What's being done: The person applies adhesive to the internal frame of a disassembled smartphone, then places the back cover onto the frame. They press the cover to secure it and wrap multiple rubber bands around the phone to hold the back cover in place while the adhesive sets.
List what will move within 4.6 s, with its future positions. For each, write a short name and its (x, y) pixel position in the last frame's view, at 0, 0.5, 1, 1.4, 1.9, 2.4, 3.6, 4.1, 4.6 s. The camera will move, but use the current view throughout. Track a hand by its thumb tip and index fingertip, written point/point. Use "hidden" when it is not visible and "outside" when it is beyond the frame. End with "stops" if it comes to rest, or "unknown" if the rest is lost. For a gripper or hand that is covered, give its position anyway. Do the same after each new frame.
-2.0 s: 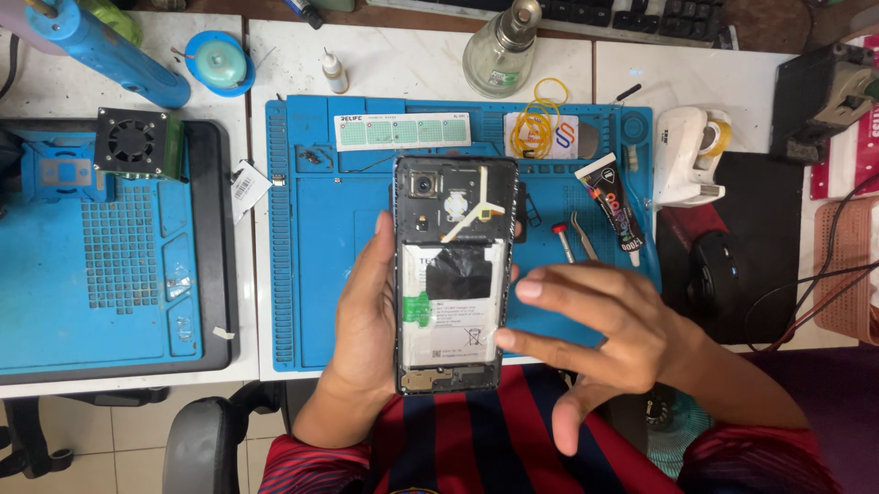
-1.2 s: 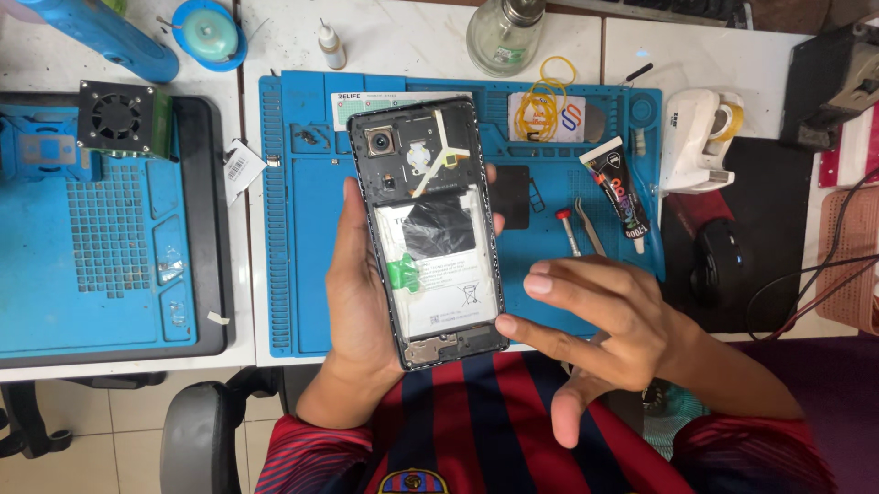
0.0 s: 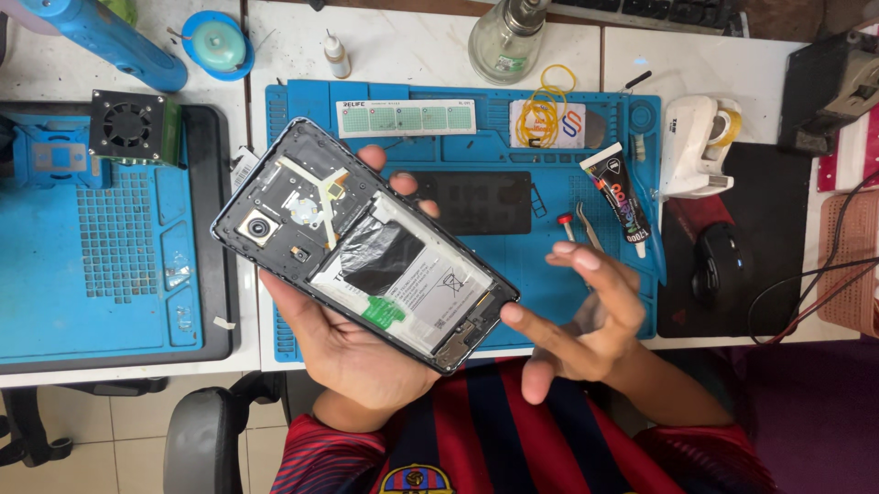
smartphone body with exposed battery: (364, 247) (359, 240) (353, 242) (349, 247) (343, 244) (352, 252) (459, 263) (462, 258) (458, 245)
left hand: (251, 272)/(321, 166) (248, 277)/(306, 168) (242, 290)/(287, 179) (235, 293)/(280, 182) (231, 291)/(278, 176) (230, 300)/(316, 158) (359, 303)/(462, 235) (361, 308)/(459, 240) (364, 301)/(457, 254)
right hand: (533, 406)/(506, 302) (517, 414)/(496, 285) (519, 458)/(469, 349) (534, 380)/(508, 270) (515, 452)/(465, 337) (475, 337)/(593, 186) (556, 261)/(536, 244) (556, 263)/(554, 228) (515, 318)/(495, 302)

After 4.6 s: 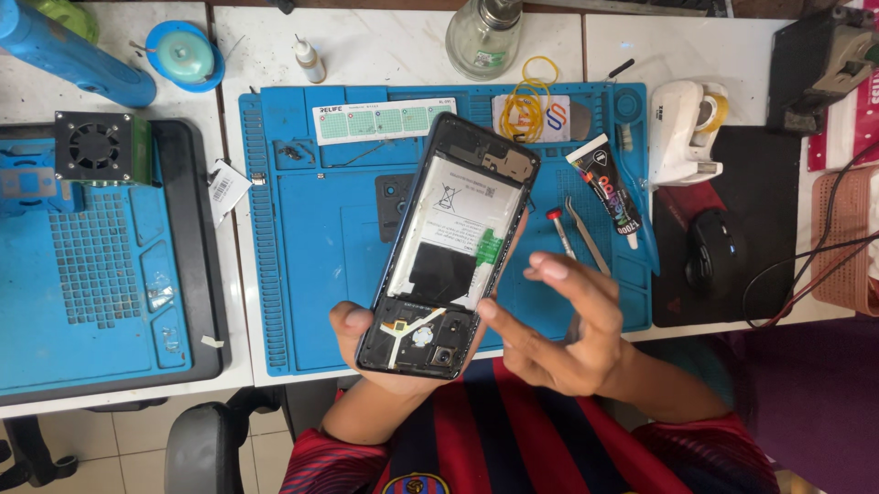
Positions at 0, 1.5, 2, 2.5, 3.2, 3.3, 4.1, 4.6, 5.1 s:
smartphone body with exposed battery: (448, 247) (388, 239) (383, 240) (395, 235) (406, 228) (405, 227) (509, 285) (525, 290) (528, 286)
left hand: (353, 309)/(446, 256) (380, 352)/(440, 278) (355, 344)/(431, 268) (368, 339)/(448, 270) (371, 333)/(452, 274) (363, 328)/(439, 257) (448, 194)/(565, 208) (450, 193)/(578, 221) (443, 203)/(547, 226)
right hand: (508, 320)/(487, 305) (449, 449)/(427, 390) (488, 435)/(467, 380) (485, 456)/(452, 371) (491, 466)/(445, 372) (505, 457)/(458, 362) (473, 343)/(492, 250) (477, 326)/(449, 173) (478, 310)/(450, 173)

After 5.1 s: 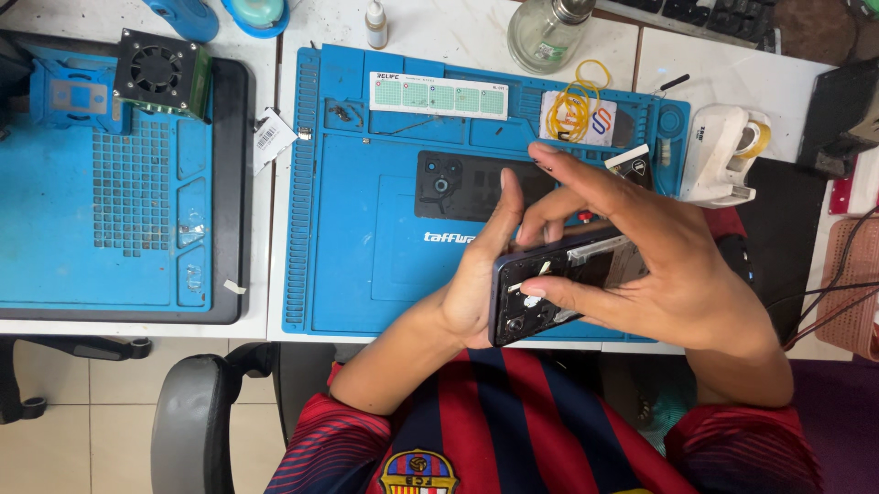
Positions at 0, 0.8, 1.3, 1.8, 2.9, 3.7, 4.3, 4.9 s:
smartphone body with exposed battery: (577, 279) (582, 280) (580, 277) (580, 276) (574, 276) (579, 280) (562, 261) (546, 285)
left hand: (494, 189)/(593, 226) (503, 177)/(565, 252) (499, 178)/(564, 251) (500, 180)/(563, 251) (503, 182)/(549, 247) (492, 176)/(621, 214) (539, 278)/(563, 253) (550, 259)/(562, 256)
right hand: (528, 294)/(541, 150) (530, 298)/(534, 152) (527, 295)/(529, 149) (527, 296)/(532, 147) (523, 292)/(506, 184) (550, 273)/(521, 171) (590, 221)/(623, 93) (611, 231)/(616, 112)

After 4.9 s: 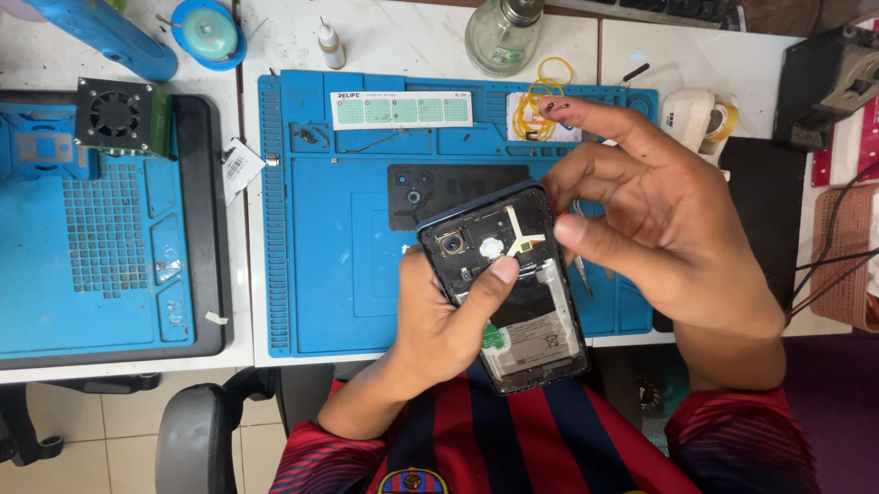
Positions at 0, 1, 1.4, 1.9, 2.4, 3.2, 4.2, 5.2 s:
smartphone body with exposed battery: (505, 288) (515, 304) (512, 306) (501, 310) (487, 279) (451, 254) (401, 285) (379, 290)
left hand: (508, 262)/(521, 257) (521, 281)/(530, 272) (518, 279)/(531, 274) (462, 247)/(540, 236) (384, 189)/(485, 158) (324, 181)/(422, 140) (246, 364)/(266, 243) (245, 386)/(217, 272)
right hand: (561, 230)/(551, 113) (532, 247)/(527, 156) (531, 239)/(536, 149) (593, 197)/(567, 103) (589, 354)/(609, 166) (580, 438)/(627, 322) (544, 413)/(633, 316) (530, 484)/(569, 402)

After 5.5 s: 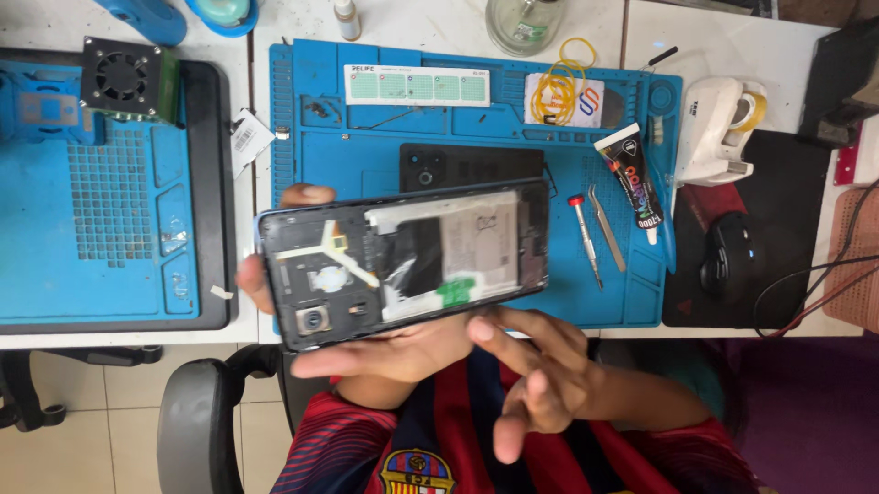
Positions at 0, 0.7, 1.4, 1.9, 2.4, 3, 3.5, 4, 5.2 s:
smartphone body with exposed battery: (405, 261) (443, 256) (440, 258) (412, 251) (465, 249) (467, 256) stops
phone back cover, blue outside and black inside: (471, 167) (471, 167) (471, 167) (471, 167) (471, 167) (471, 167) (471, 167) (471, 167) (468, 194)
left hand: (278, 367)/(237, 263) (342, 371)/(279, 280) (311, 378)/(274, 265) (268, 341)/(249, 224) (321, 214)/(418, 142) (364, 295)/(408, 179) (426, 323)/(410, 219) (413, 306)/(404, 229) (401, 229)/(422, 119)
right hand: (507, 460)/(545, 375) (509, 448)/(566, 375) (567, 430)/(646, 360) (650, 416)/(735, 349) (599, 363)/(629, 206) (488, 328)/(564, 204) (508, 302)/(548, 190) (519, 297)/(562, 205) (550, 196)/(543, 120)

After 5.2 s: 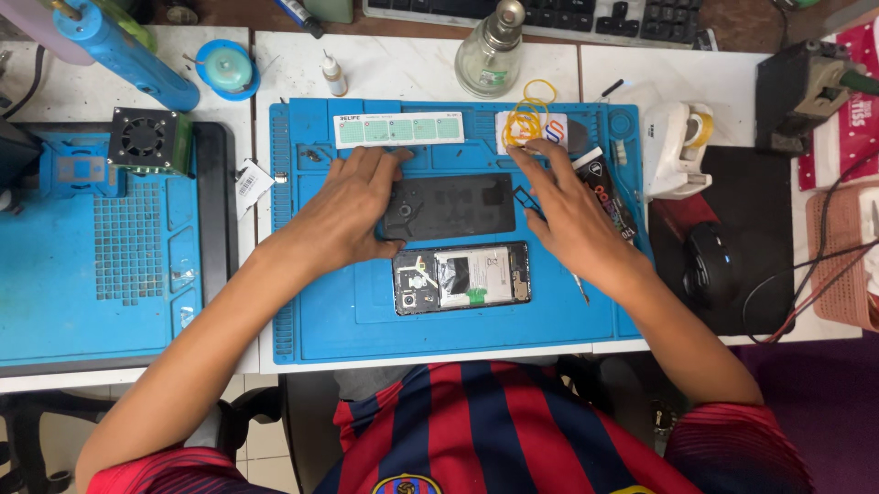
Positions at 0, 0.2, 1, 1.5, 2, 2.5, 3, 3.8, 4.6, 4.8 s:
phone back cover, blue outside and black inside: (448, 207) (446, 193) (477, 194) (462, 207) (461, 235) (467, 282) stops
left hand: (397, 251)/(408, 154) (394, 247)/(407, 143) (400, 245)/(356, 98) (367, 187)/(405, 180) (398, 256)/(414, 203) (415, 342)/(420, 247) (415, 325)/(408, 240) (414, 322)/(412, 245) (414, 323)/(404, 244) (415, 322)/(404, 242)
right hand: (527, 214)/(511, 148) (517, 193)/(523, 125) (542, 143)/(486, 179) (541, 191)/(485, 174) (525, 258)/(482, 185) (517, 313)/(492, 250) (513, 310)/(495, 257) (510, 310)/(488, 258) stops

